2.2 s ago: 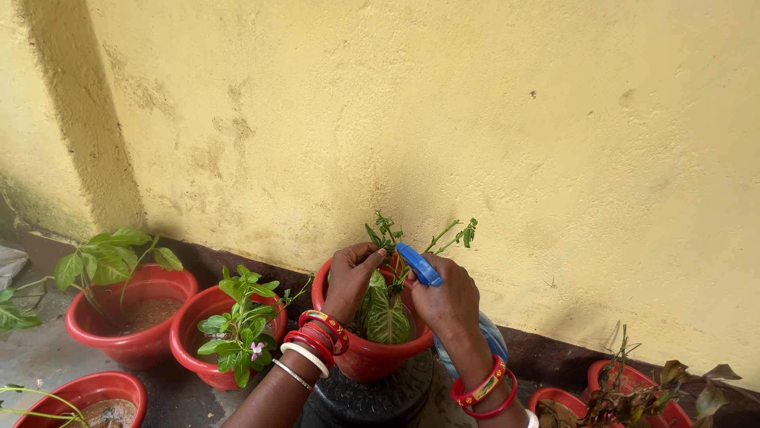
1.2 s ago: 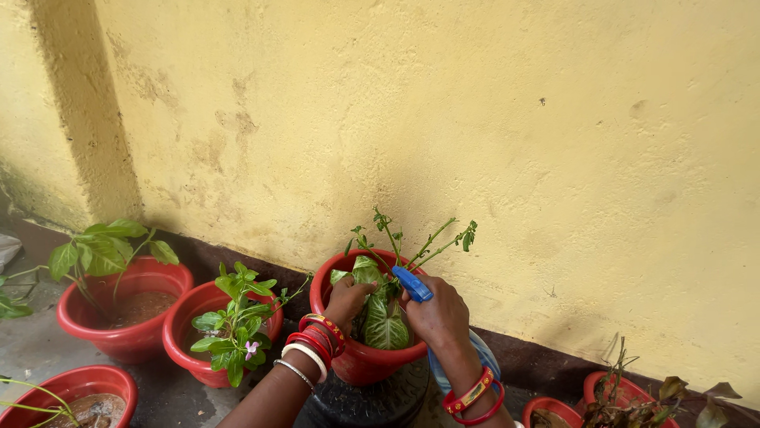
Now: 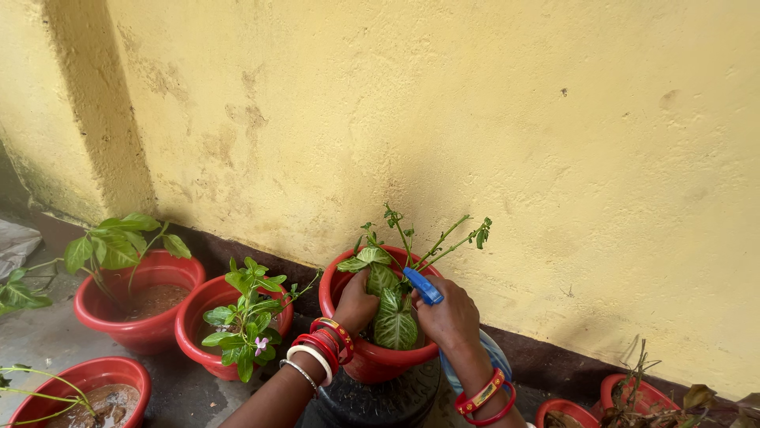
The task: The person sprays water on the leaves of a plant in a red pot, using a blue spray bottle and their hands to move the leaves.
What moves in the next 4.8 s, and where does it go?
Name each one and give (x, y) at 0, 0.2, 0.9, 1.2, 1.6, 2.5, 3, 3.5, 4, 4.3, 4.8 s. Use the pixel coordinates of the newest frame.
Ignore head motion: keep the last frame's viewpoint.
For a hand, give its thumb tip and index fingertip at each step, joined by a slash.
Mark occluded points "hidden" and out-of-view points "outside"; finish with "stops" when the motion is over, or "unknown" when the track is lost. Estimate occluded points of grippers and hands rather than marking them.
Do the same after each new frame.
blue spray bottle: (461, 331) (461, 331) (458, 329) (470, 333) (472, 331) (457, 332) (460, 353) (454, 301) (494, 313) (466, 318) (496, 295)
left hand: (375, 296)/(381, 271) (376, 285)/(380, 273) (374, 274)/(376, 295) (379, 271)/(378, 297) (385, 280)/(377, 305) (372, 281)/(371, 309) (377, 291)/(380, 296) (384, 294)/(376, 311) (375, 302)/(373, 297) (370, 299)/(372, 289) (364, 300)/(370, 289)
right hand: (419, 297)/(417, 294) (421, 298)/(416, 301) (423, 291)/(415, 292) (422, 294)/(415, 295) (423, 293)/(416, 293) (423, 283)/(417, 281) (423, 305)/(410, 303) (403, 269)/(415, 276) (445, 303)/(441, 302) (405, 305)/(420, 309) (424, 269)/(442, 284)

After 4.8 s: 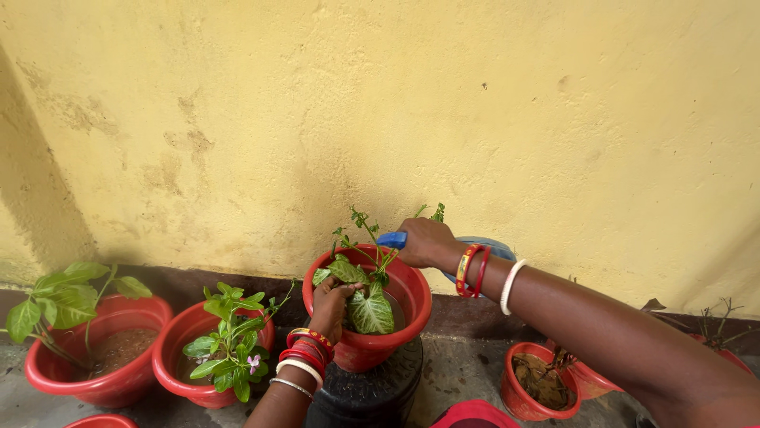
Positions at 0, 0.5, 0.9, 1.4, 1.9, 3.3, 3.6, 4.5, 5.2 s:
blue spray bottle: (461, 257) (468, 281) (446, 300) (452, 302) (459, 308) (443, 300) (447, 295) (441, 279) (470, 286)
left hand: (350, 286)/(353, 276) (385, 292)/(349, 276) (356, 284)/(330, 271) (351, 282)/(331, 266) (357, 286)/(338, 259) (352, 288)/(330, 272) (350, 289)/(341, 273) (351, 284)/(352, 275) (354, 278)/(341, 261)
right hand: (399, 248)/(417, 257) (415, 264)/(425, 270) (397, 268)/(394, 264) (405, 270)/(397, 271) (402, 276)/(402, 285) (395, 266)/(382, 266) (403, 262)/(403, 262) (395, 241)/(395, 245) (415, 249)/(419, 256)

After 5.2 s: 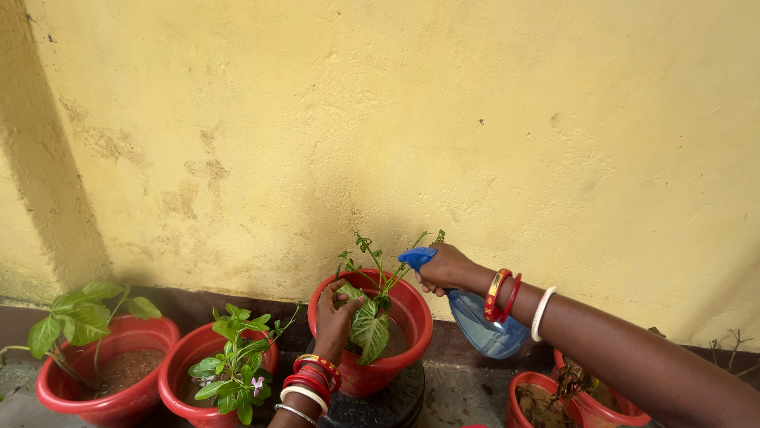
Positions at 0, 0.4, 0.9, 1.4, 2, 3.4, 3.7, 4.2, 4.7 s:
blue spray bottle: (473, 310) (453, 290) (475, 272) (441, 288) (475, 271) (449, 321) (446, 290) (464, 323) (469, 324)
left hand: (360, 300)/(347, 284) (365, 288)/(354, 273) (364, 277)/(356, 264) (347, 271)/(357, 270) (348, 278)/(355, 276) (340, 293)/(341, 292) (338, 295)/(342, 295) (346, 312)/(328, 297) (357, 339)/(326, 335)
right hand: (419, 272)/(423, 280) (404, 261)/(402, 262) (435, 247)/(434, 245) (394, 265)/(396, 269) (443, 246)/(441, 245) (401, 304)/(403, 308) (398, 263)/(401, 266) (417, 288)/(419, 292) (424, 291)/(423, 294)

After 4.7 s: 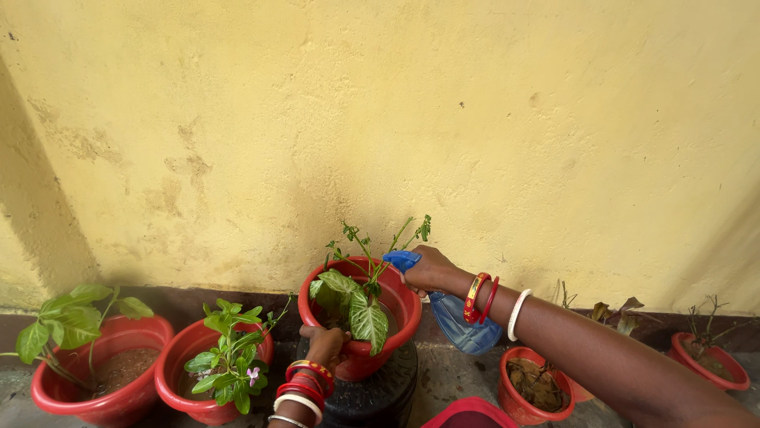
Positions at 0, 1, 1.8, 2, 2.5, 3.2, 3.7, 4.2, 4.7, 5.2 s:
blue spray bottle: (452, 310) (445, 298) (442, 293) (445, 293) (438, 292) (449, 276) (452, 292) (438, 277) (446, 290) (446, 299)
red pot with variegated leafy plant: (360, 315) (352, 311) (349, 320) (349, 320) (354, 315) (353, 313) (337, 307) (346, 313) (333, 307) (342, 306)
left hand: (346, 331)/(315, 329) (318, 326)/(299, 316) (327, 329)/(301, 328) (316, 325)/(297, 322) (343, 332)/(316, 332) (356, 337)/(313, 335) (307, 323)/(275, 316) (348, 333)/(316, 333) (317, 323)/(276, 317) (354, 322)/(298, 342)
right hand: (408, 281)/(406, 284) (404, 271)/(402, 271) (397, 268)/(396, 267) (398, 266)/(398, 265) (392, 264)/(391, 265) (408, 248)/(410, 247) (405, 270)/(404, 269) (397, 252)/(399, 251) (400, 270)/(400, 267) (404, 278)/(402, 276)

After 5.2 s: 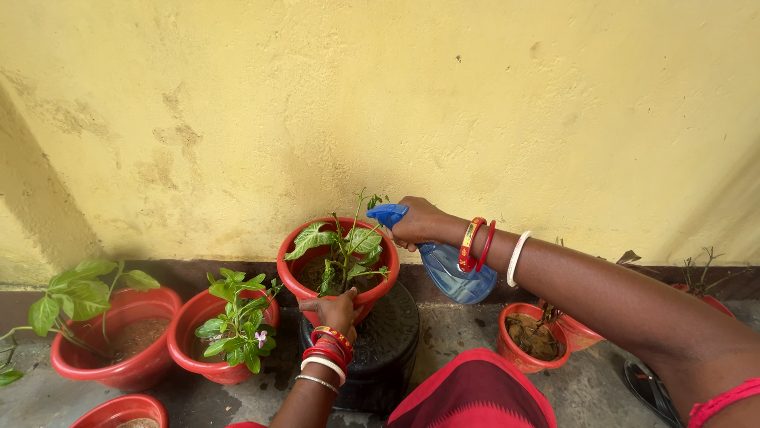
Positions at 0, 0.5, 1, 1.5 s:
red pot with variegated leafy plant: (338, 271) (358, 271) (361, 273) (368, 273)
left hand: (354, 287)/(300, 309) (330, 281)/(312, 274) (363, 288)/(328, 299) (345, 285)/(327, 277)

